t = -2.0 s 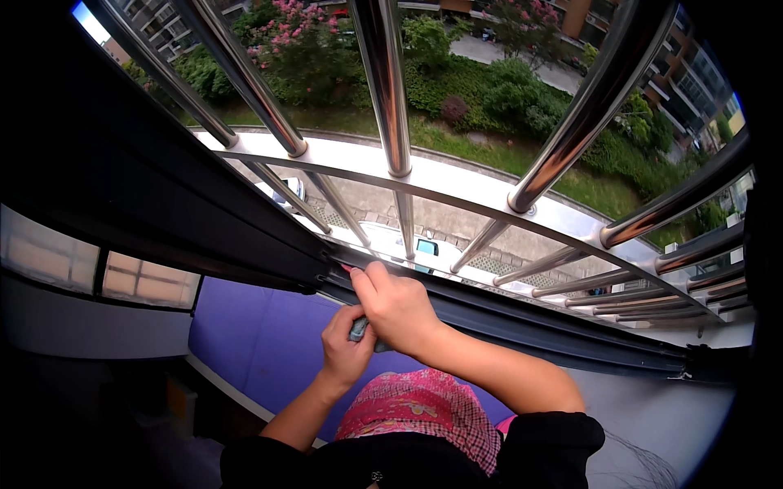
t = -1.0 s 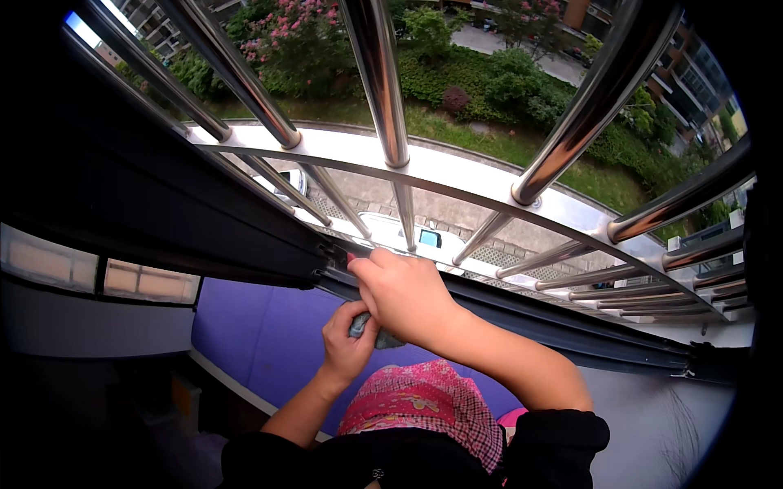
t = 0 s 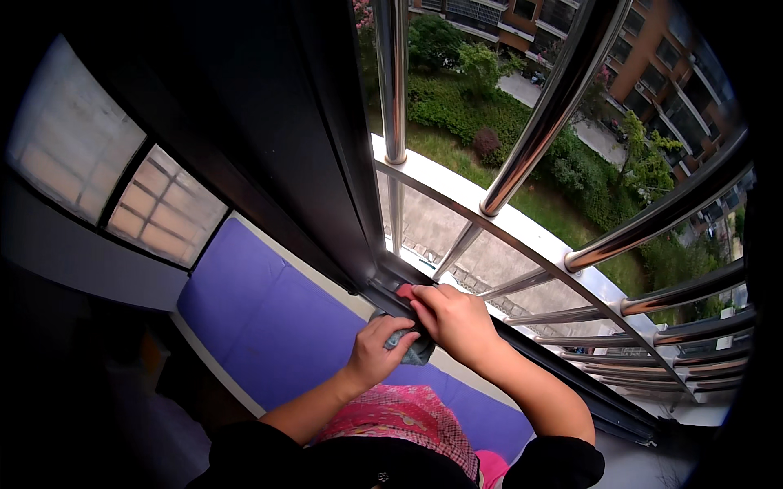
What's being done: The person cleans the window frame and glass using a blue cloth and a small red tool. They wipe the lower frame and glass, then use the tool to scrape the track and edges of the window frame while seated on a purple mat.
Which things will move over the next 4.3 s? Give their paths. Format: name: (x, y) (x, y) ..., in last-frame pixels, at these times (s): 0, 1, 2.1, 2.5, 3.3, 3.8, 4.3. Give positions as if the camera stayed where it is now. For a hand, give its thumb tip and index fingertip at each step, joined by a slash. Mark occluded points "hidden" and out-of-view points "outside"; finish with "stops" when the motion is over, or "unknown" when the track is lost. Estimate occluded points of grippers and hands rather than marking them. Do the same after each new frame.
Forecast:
small red scraper tool: (405, 292) (438, 310) (429, 311) (427, 312) (422, 310) (411, 287) (396, 285)
left hand: (414, 335)/(409, 323) (407, 333)/(399, 329) stops
right hand: (417, 306)/(420, 294) (454, 333)/(451, 315) (437, 326)/(444, 318) (434, 327)/(441, 319) (425, 322)/(432, 315) (423, 296)/(427, 296) (409, 290)/(418, 292)

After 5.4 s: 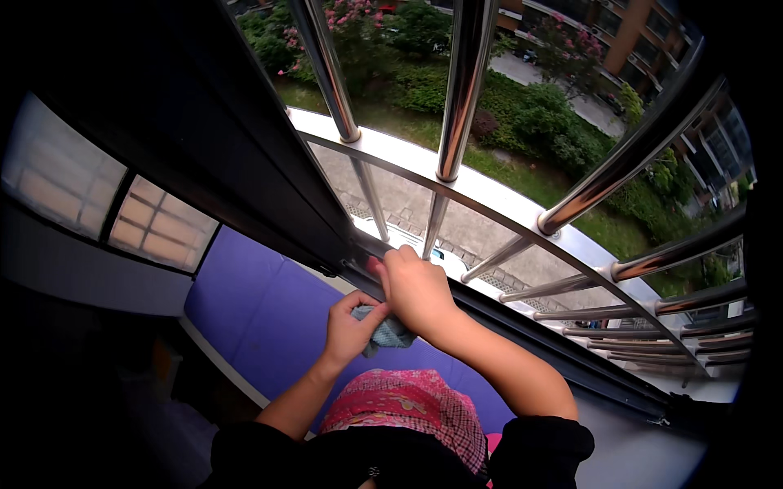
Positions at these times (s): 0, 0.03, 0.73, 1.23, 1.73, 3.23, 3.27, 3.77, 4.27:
blue cloth: (385, 331) (386, 331) (377, 350) (357, 367) (354, 372) (366, 385) (366, 385) (369, 388) hidden
small red scraper tool: (373, 265) (374, 265) (383, 275) (390, 264) (397, 254) (371, 269) (372, 268) (380, 251) (378, 250)
left hand: (387, 307)/(380, 309) (387, 307)/(380, 309) (376, 331)/(370, 332) (353, 350)/(347, 349) (352, 354)/(348, 353) (363, 369)/(359, 368) (363, 369)/(359, 368) (365, 375)/(361, 375) unknown
right hand: (386, 274)/(397, 270) (386, 274)/(397, 269) (398, 291)/(401, 279) (419, 278)/(415, 265) (417, 273)/(406, 256) (391, 292)/(393, 287) (391, 293)/(394, 290) (399, 258)/(403, 258) (387, 261)/(394, 256)

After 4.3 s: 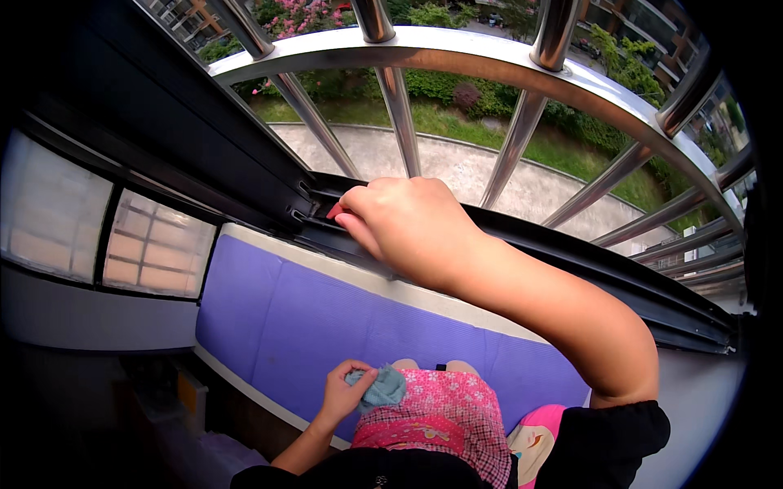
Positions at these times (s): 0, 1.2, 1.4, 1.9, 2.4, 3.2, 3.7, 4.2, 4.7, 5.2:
blue cloth: hidden (382, 386) (383, 386) (381, 396) (376, 397) (371, 399) (372, 398) (369, 389) stops
small red scraper tool: (334, 211) (323, 224) (315, 223) (328, 225) (349, 225) (456, 168) (352, 230) (335, 225) (318, 219) (317, 218)
right hand: (349, 223)/(360, 216) (347, 242)/(354, 234) (338, 239)/(349, 238) (345, 233)/(350, 222) (371, 236)/(372, 218) (464, 172)/(475, 176) (376, 237)/(374, 222) (365, 233)/(351, 221) (346, 226)/(341, 222) (342, 226)/(344, 220)

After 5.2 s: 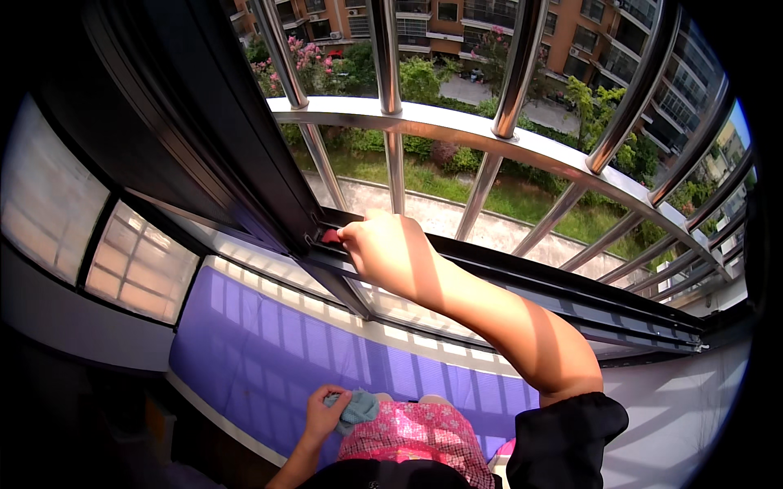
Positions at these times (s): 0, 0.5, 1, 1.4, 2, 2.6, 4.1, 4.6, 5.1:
small red scraper tool: (330, 236) (341, 240) (349, 238) (436, 203) (370, 240) hidden hidden hidden hidden
right hand: (352, 243)/(352, 240) (367, 245)/(366, 248) (371, 245)/(367, 237) (443, 214)/(439, 208) (394, 250)/(380, 238) (376, 253)/(374, 254) (391, 282)/(364, 262) (359, 266)/(351, 259) (359, 257)/(358, 258)

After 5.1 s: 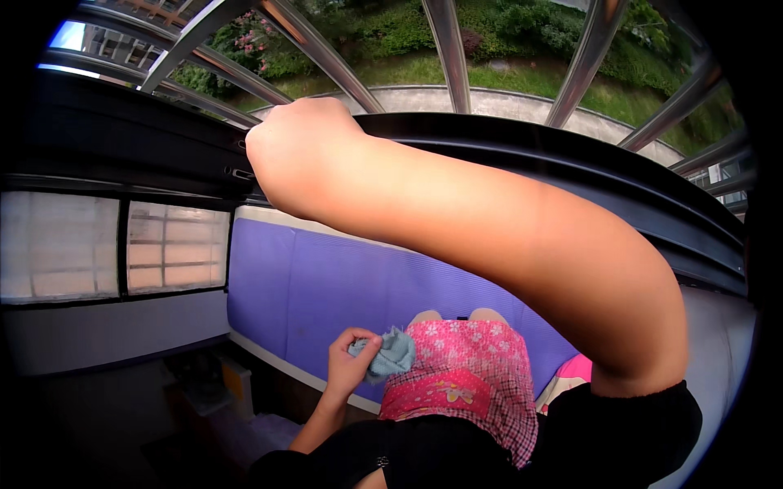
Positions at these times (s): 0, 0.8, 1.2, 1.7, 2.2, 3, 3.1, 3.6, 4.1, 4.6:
blue cloth: (388, 355) (381, 357) (382, 360) (381, 362) (383, 362) (388, 364) (387, 366) (397, 367) (410, 372) (407, 375)
small red scraper tool: hidden (270, 164) (274, 162) (283, 159) (290, 150) (422, 49) (397, 66) (346, 142) (296, 153) (264, 162)
left hand: (378, 340)/(374, 339) (370, 342)/(368, 341) (372, 345)/(369, 345) (370, 346)/(367, 346) (373, 346)/(370, 345) (379, 347)/(375, 347) (378, 351)/(375, 350) (392, 353)/(387, 352) (404, 356)/(398, 356) (401, 360)/(397, 358)
right hand: (301, 179)/(303, 180) (318, 173)/(315, 171) (318, 174)/(309, 168) (307, 161)/(315, 159) (325, 154)/(337, 139) (451, 71)/(465, 76) (432, 84)/(450, 84) (404, 172)/(401, 164) (322, 181)/(315, 170) (297, 168)/(294, 167)

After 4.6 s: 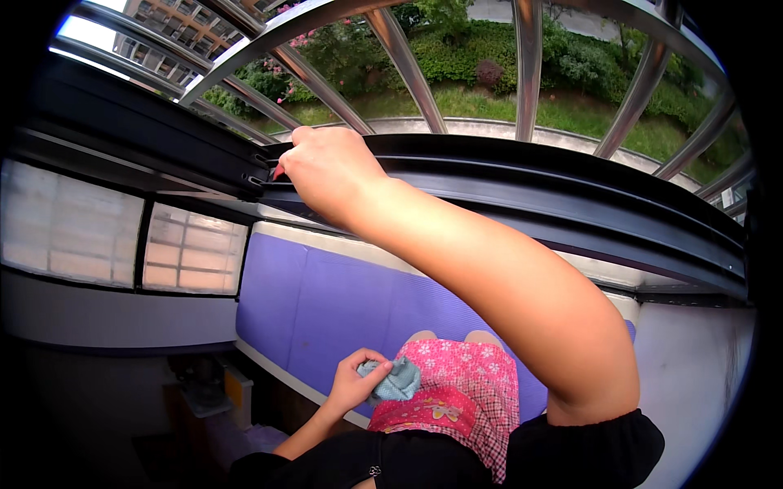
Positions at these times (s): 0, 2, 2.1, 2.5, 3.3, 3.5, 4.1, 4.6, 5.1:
blue cloth: (394, 380) (393, 374) (394, 374) (396, 375) (356, 354) (349, 351) (333, 345) stops
small red scraper tool: (278, 171) (275, 168) (275, 168) (280, 169) (279, 168) (284, 173) (287, 172) (294, 173) (283, 164)
left hand: (389, 364)/(386, 363) (388, 360)/(384, 359) (388, 360)/(385, 359) (390, 360)/(387, 359) (348, 336)/(345, 336) (340, 332)/(337, 332) (325, 326)/(322, 325) (327, 321)/(326, 319) (327, 319)/(326, 319)
right hand: (304, 178)/(302, 177) (303, 170)/(303, 167) (303, 170)/(303, 167) (311, 170)/(311, 168) (311, 174)/(293, 161) (318, 180)/(301, 165) (316, 184)/(299, 169) (332, 187)/(306, 169) (321, 168)/(298, 156)

